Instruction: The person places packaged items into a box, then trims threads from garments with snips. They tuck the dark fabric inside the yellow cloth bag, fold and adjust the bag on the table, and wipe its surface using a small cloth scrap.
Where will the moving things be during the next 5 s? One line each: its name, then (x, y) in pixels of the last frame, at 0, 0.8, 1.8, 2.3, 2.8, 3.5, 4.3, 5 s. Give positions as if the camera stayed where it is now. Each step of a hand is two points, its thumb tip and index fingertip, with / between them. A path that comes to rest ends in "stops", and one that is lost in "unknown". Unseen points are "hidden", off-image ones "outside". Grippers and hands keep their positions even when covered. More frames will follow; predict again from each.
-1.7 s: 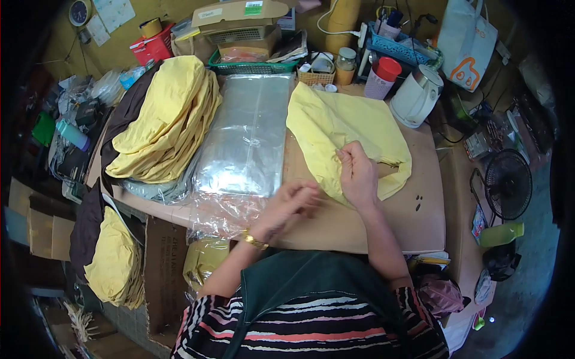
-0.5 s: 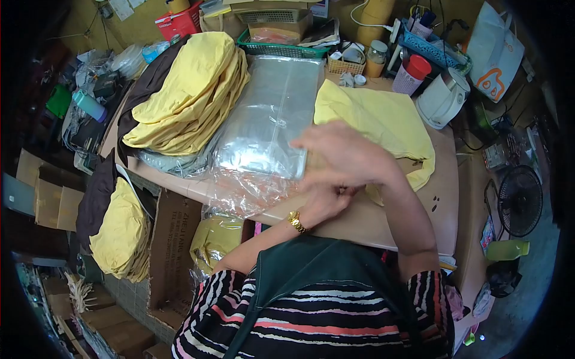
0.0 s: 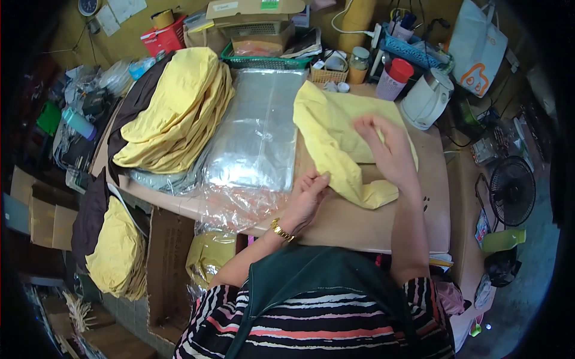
yellow cloth shoulder bag: (349, 130) (340, 135) (334, 135) (331, 136) (333, 135) (328, 134) (339, 131) (325, 131)
left hand: (327, 173)/(335, 169) (283, 150)/(300, 143) (345, 180)/(340, 167) (332, 192)/(334, 179) (334, 187)/(333, 180) (328, 187)/(330, 187) (340, 200)/(331, 196) (330, 192)/(329, 180)
right hand: (355, 135)/(358, 121) (363, 179)/(368, 177) (347, 166)/(355, 173) (345, 160)/(348, 165) (341, 163)/(349, 169) (329, 181)/(331, 167) (257, 154)/(259, 150) (263, 169)/(267, 165)

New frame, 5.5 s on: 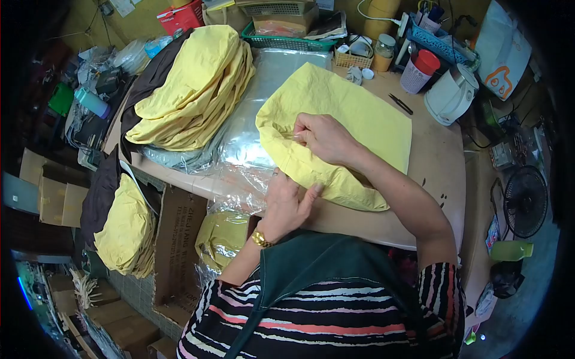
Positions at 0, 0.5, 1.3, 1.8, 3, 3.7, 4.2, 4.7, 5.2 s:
yellow cloth shoulder bag: (340, 121) (343, 121) (354, 116) (354, 116) (351, 113) (351, 116) (351, 116) (351, 116) (384, 118)
left hand: (318, 185)/(310, 167) (323, 200)/(319, 190) (322, 201)/(324, 184) (319, 197)/(318, 181) (315, 196)/(313, 181) (315, 199)/(315, 184) (340, 239)/(348, 226) (363, 203)/(363, 212) (398, 186)/(390, 183)
right hand: (300, 136)/(303, 135) (309, 166)/(315, 150) (308, 170)/(312, 169) (300, 181)/(300, 174) (298, 177)/(300, 176) (308, 147)/(306, 152) (231, 42)/(239, 50) (362, 115)/(362, 92) (419, 186)/(411, 188)

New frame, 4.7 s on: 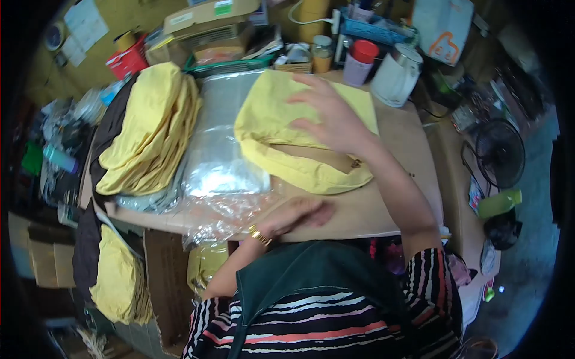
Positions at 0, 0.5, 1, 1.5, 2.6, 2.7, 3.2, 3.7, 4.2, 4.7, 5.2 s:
yellow cloth shoulder bag: (296, 124) (327, 118) (324, 128) (319, 132) (337, 160) (335, 161) (332, 120) (330, 158) (325, 162) (310, 172) (322, 169)
left hand: (324, 204)/(328, 213) (357, 179)/(348, 178) (363, 162)/(348, 161) (358, 182)/(340, 178) (270, 137)/(263, 120) (281, 132)/(278, 124) (256, 77)/(259, 85) (260, 195)/(261, 186) (264, 184)/(266, 173) (228, 156)/(232, 164) (245, 161)/(250, 170)
right hand: (299, 122)/(293, 101) (382, 173)/(375, 177) (354, 172)/(347, 177) (364, 167)/(353, 166) (405, 142)/(405, 137) (389, 128)/(389, 124) (412, 94)/(410, 95) (400, 196)/(400, 189) (389, 192)/(388, 186) (424, 164)/(422, 162) (380, 185)/(381, 186)

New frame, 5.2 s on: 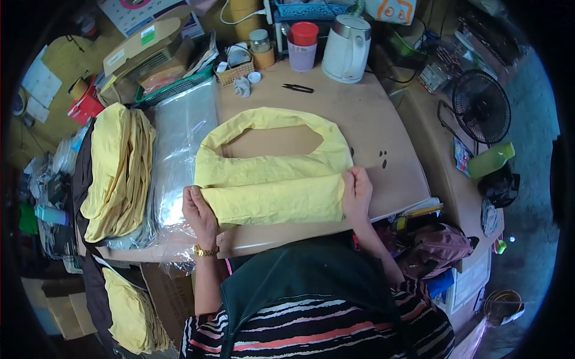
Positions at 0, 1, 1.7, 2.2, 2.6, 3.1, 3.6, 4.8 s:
yellow cloth shoulder bag: (272, 175) (294, 167) (303, 163) (270, 158) (264, 169) (272, 168) (272, 165) (282, 161)
left hand: (194, 187)/(202, 194) (352, 156)/(346, 158) (358, 166)/(356, 158) (212, 214)/(197, 205) (221, 212)/(213, 206) (256, 221)/(251, 216) (235, 197)/(222, 169) (237, 208)/(234, 193)
right hand: (343, 176)/(345, 176) (372, 137)/(364, 146) (368, 148)/(366, 154) (299, 156)/(308, 145) (218, 176)/(229, 174) (228, 165)/(242, 163) (333, 182)/(329, 157) (355, 182)/(359, 163)

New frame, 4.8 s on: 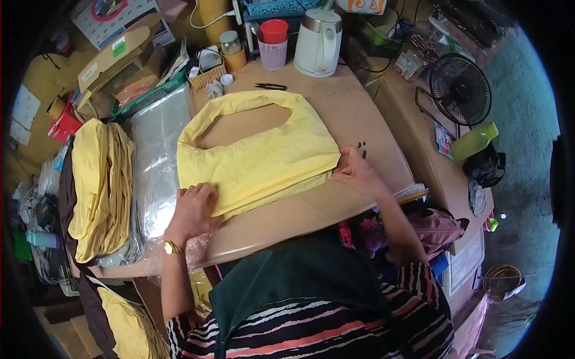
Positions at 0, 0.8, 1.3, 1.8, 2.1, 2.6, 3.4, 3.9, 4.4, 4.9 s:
yellow cloth shoulder bag: (259, 162) (257, 165) (270, 167) (263, 165) (263, 161) (257, 154) (265, 165) (266, 168) (266, 169) (263, 180)
left hand: (219, 214)/(214, 199) (330, 217)/(332, 183) (219, 207)/(220, 203) (226, 216)/(223, 213) (224, 211)/(223, 212) (252, 176)/(228, 153) (258, 178)/(240, 154) (258, 215)/(245, 172) (228, 225)/(228, 219) (250, 223)/(245, 195)
right hand: (336, 175)/(338, 156) (330, 161)/(328, 159) (341, 189)/(340, 186) (327, 170)/(323, 168) (345, 167)/(341, 166) (292, 144)/(298, 121) (283, 176)/(284, 148) (307, 184)/(299, 150) (344, 176)/(343, 174) (316, 194)/(315, 170)

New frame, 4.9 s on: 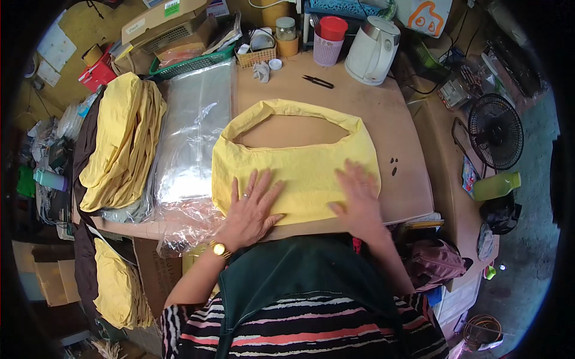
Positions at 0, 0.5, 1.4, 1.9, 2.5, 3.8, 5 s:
yellow cloth shoulder bag: (296, 172) (295, 168) (292, 172) (292, 175) (296, 176) (282, 179) (283, 179)
left hand: (272, 211)/(275, 182) (209, 117)/(242, 121) (246, 144)/(249, 130) (233, 146)/(253, 141) (240, 156)/(257, 148) (290, 157)/(290, 154) (291, 157)/(294, 159)
right hand: (344, 198)/(349, 175) (371, 117)/(335, 117) (262, 118)/(269, 110) (254, 122)/(262, 123) (236, 132)/(252, 134) (273, 131)/(287, 132) (274, 132)/(290, 133)

